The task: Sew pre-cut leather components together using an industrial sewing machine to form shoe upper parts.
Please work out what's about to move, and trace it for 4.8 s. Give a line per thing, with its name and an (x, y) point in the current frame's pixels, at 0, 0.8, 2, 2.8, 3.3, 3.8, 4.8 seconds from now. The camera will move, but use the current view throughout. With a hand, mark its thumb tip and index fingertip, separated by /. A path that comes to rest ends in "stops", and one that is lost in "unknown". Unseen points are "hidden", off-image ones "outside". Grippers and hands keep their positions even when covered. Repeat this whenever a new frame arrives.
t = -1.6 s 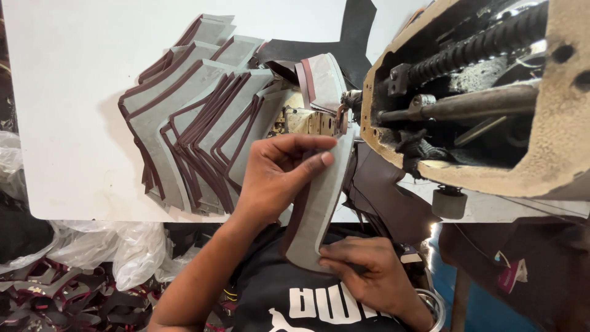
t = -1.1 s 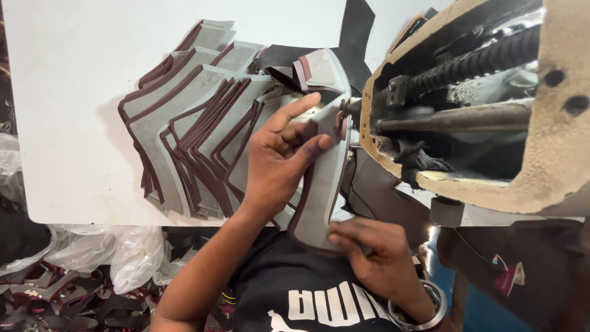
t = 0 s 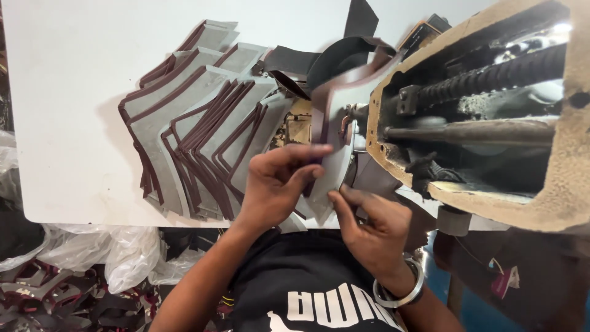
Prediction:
grey and maroon layered leather shoe piece: (336, 115) (332, 61) (327, 33) stops
grey and maroon layered leather shoe piece: hidden hidden (321, 198) (323, 225) (325, 190) (341, 126) (332, 119)
left hand: (319, 169)/(324, 148) (335, 125)/(331, 93) (314, 203)/(321, 194) (330, 179)/(336, 163) (331, 137)/(332, 110) (334, 178)/(331, 159) (330, 166)/(335, 137)
right hand: (333, 195)/(343, 188) (378, 198)/(385, 190) (337, 228)/(333, 220) (325, 283)/(327, 272) (334, 244)/(333, 233) (359, 194)/(354, 178) (342, 196)/(337, 191)

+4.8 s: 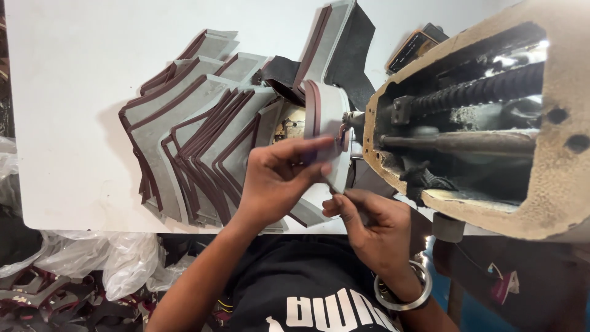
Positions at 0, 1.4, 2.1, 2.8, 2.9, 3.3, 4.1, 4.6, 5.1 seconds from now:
grey and maroon layered leather shoe piece: (328, 124) (307, 70) stops
grey and maroon layered leather shoe piece: hidden (310, 196) (319, 223) (320, 187) (324, 172) (333, 120) (328, 107) (321, 64) (322, 94)
left hand: (327, 170)/(331, 142) (299, 193)/(309, 184) (330, 196)/(329, 169) (326, 159)/(323, 127) (324, 166)/(324, 142) (327, 181)/(325, 160) (317, 184)/(321, 155) (330, 120)/(320, 86) (239, 173)/(222, 154)
right hand: (338, 199)/(334, 195) (328, 218)/(323, 207) (323, 276)/(322, 264) (333, 237)/(329, 223) (339, 224)/(335, 210) (362, 190)/(354, 174) (327, 205)/(323, 203) (378, 206)/(395, 201) (391, 208)/(398, 204)

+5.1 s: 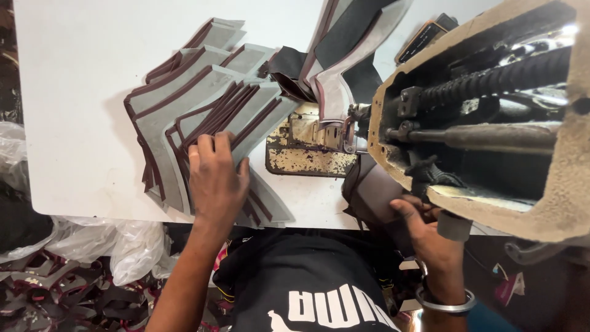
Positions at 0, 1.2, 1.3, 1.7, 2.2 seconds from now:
grey and maroon layered leather shoe piece: (247, 143) (327, 222) (324, 219) (324, 193) (341, 124)
left hand: (248, 159)/(231, 139) (338, 189)/(340, 170) (339, 181)/(342, 163) (338, 150)/(336, 116) (332, 173)/(332, 151)
right hand: (401, 200)/(408, 196) (325, 273)/(330, 265) (323, 275)/(328, 266) (331, 250)/(330, 238) (354, 195)/(353, 180)

